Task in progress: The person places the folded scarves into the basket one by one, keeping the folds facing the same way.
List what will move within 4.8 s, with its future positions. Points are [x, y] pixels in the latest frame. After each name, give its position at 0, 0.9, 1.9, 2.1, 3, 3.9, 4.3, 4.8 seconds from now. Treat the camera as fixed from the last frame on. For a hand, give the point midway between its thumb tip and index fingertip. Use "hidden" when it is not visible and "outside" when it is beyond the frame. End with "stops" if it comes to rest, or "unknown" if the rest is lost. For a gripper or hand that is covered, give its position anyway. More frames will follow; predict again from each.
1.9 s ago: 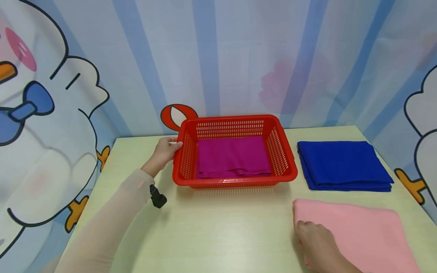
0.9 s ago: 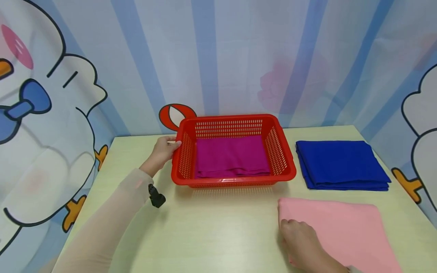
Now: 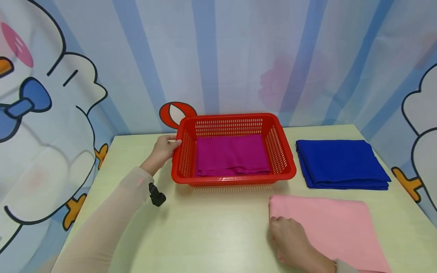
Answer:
folded pink scarf: [325, 231] [313, 230] [301, 229] [299, 228] [289, 227] [277, 226] [273, 225] [266, 225]
right hand: [272, 227] [265, 230] [254, 229] [253, 228] [245, 228] [235, 229] [231, 230] [225, 234]

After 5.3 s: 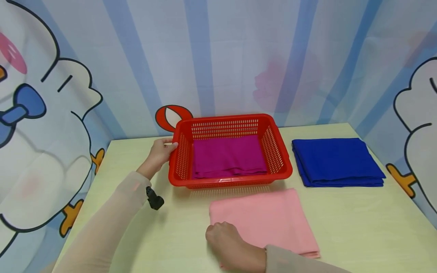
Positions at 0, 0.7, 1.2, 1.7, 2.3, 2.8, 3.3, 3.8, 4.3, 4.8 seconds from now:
folded pink scarf: [261, 224] [256, 224] [253, 225] [250, 225] [246, 226] stops
left hand: [179, 141] [179, 142] [179, 141] [179, 141] [179, 141] [179, 141] [179, 141] [179, 141] [175, 139] [170, 144]
right hand: [219, 236] [215, 239] [211, 234] [207, 234] [205, 237] [203, 240] unknown

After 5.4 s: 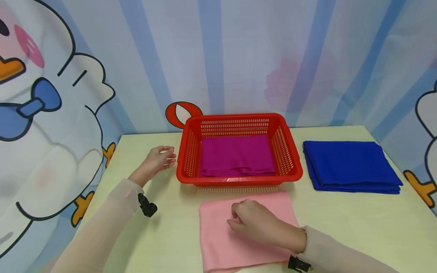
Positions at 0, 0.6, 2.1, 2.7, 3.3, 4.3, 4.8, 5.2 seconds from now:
left hand: [177, 148] [175, 156] [182, 179] [190, 190] [194, 199] [203, 209] [204, 212] [204, 215]
right hand: [232, 215] [243, 213] [275, 208] [281, 204] [284, 208] [284, 212] stops

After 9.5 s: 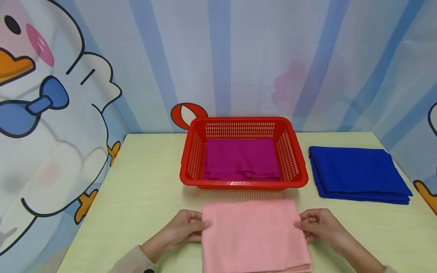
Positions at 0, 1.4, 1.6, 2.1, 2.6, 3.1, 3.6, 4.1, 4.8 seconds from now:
folded pink scarf: [254, 235] [253, 233] [253, 233] [254, 233] [254, 229] [254, 226] [255, 222] [255, 215] [252, 203]
left hand: [211, 217] [208, 214] [208, 214] [207, 212] [208, 209] [206, 205] [206, 201] [207, 194] [204, 183]
right hand: [287, 218] [290, 215] [291, 214] [292, 213] [294, 211] [294, 205] [296, 202] [297, 196] [295, 187]

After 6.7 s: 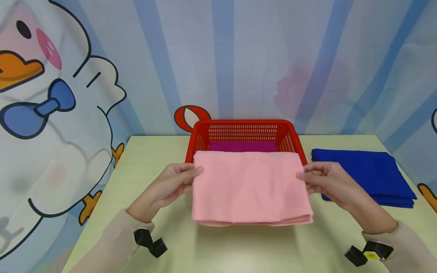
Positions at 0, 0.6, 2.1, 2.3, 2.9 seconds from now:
folded pink scarf: [250, 187] [251, 180] [252, 165] [252, 164] [251, 160]
left hand: [204, 166] [206, 160] [207, 148] [208, 147] [208, 144]
right hand: [291, 173] [290, 166] [289, 151] [289, 150] [286, 146]

